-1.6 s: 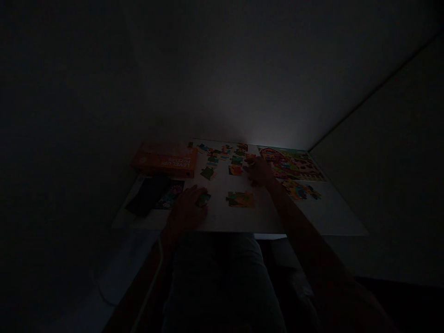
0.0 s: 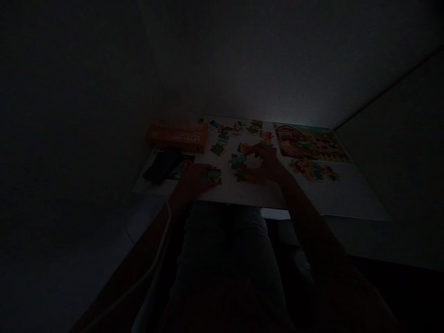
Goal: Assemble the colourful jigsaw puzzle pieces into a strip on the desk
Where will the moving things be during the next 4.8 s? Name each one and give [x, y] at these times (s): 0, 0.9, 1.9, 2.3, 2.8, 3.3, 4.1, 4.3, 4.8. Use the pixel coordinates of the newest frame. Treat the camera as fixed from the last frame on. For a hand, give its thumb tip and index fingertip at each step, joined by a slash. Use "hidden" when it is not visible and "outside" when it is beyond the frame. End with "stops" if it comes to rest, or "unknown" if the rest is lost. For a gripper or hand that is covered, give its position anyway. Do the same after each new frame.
teal and green edge puzzle piece: [239, 161] [231, 178] [230, 177] [229, 176] [228, 177] [230, 177] [236, 179] stops
left hand: [213, 183]/[211, 168] [217, 183]/[220, 180] [217, 182]/[221, 178] [218, 182]/[222, 177] [218, 182]/[220, 175] [215, 179]/[215, 169] stops
right hand: [243, 168]/[246, 155] [242, 183]/[239, 169] [242, 188]/[232, 183] [240, 192]/[231, 183] [241, 193]/[231, 184] [250, 181]/[245, 167] [266, 199]/[265, 177] [271, 196]/[270, 174] [240, 149]/[236, 146]

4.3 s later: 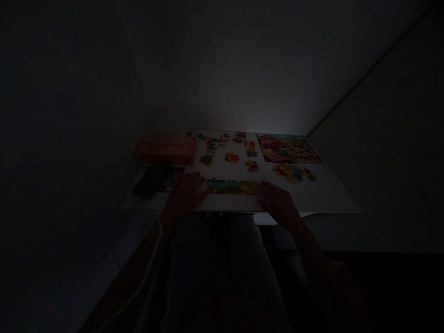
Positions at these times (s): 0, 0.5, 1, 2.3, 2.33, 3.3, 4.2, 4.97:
teal and pale green puzzle piece: [211, 147] [211, 147] hidden [221, 166] stops
right hand: [260, 200]/[257, 180] [227, 159]/[223, 156] [199, 142]/[192, 138] [227, 176]/[221, 166] [229, 176]/[223, 165] unknown

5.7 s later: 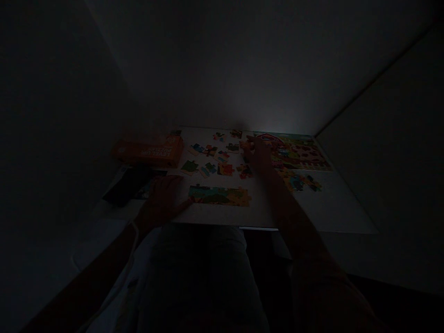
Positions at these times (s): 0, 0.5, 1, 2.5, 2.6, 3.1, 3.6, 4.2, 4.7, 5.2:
left hand: [190, 197]/[186, 179] [189, 197]/[185, 179] [190, 199]/[184, 179] [188, 198]/[189, 185] [189, 197]/[189, 184] [190, 199]/[193, 186] [190, 199]/[190, 187] [186, 195]/[189, 185] stops
right hand: [246, 147]/[246, 137] [256, 154]/[252, 148] [247, 160]/[249, 149] [244, 158]/[241, 155] [245, 157]/[242, 154] [244, 156]/[243, 152] [240, 161]/[238, 156] [244, 156]/[243, 157] [231, 172]/[230, 162] [247, 148]/[251, 141]

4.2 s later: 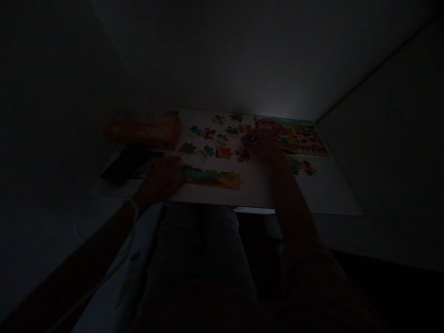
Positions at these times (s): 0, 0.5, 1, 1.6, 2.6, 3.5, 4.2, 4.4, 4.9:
orange and yellow striped puzzle piece: [245, 130] [245, 130] [245, 130] [242, 132] [270, 102] hidden [306, 181] [276, 177] [246, 177]
right hand: [243, 140]/[242, 142] [228, 156]/[229, 146] [247, 132]/[250, 125] [247, 132]/[249, 131] [293, 98]/[306, 111] [375, 156]/outside [299, 154]/[312, 134] [267, 163]/[275, 148] [247, 170]/[245, 162]

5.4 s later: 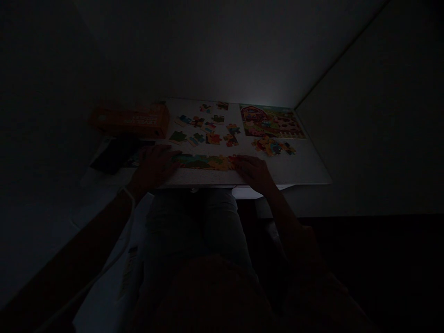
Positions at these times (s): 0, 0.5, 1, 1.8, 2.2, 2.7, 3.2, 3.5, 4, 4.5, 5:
orange-red corner puzzle piece: [213, 139] [213, 139] [213, 139] [211, 139] [213, 138] [213, 143] [233, 146] [247, 151] [251, 149] [243, 160] [241, 162]
right hand: [238, 169]/[229, 162] [236, 173]/[232, 167] [227, 177]/[221, 165] [207, 133]/[213, 129] [210, 130]/[212, 124] [215, 147]/[217, 139] [236, 145]/[241, 142] [251, 152]/[255, 148] [251, 153]/[260, 151] [240, 161]/[244, 155] [238, 161]/[243, 156]

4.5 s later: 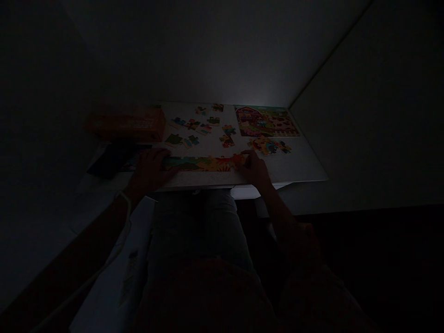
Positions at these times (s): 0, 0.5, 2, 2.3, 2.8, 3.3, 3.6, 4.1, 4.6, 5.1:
red multicoloured puzzle piece: [227, 141] [227, 141] [227, 141] [227, 141] [227, 144] [236, 147] [236, 149] stops
right hand: [236, 161]/[240, 155] [235, 162]/[240, 156] [236, 166]/[231, 166] [234, 154]/[233, 147] [225, 151]/[228, 142] [235, 150]/[234, 142] [236, 149]/[234, 145] [237, 166]/[231, 160] [230, 171]/[227, 156] [229, 171]/[226, 156]

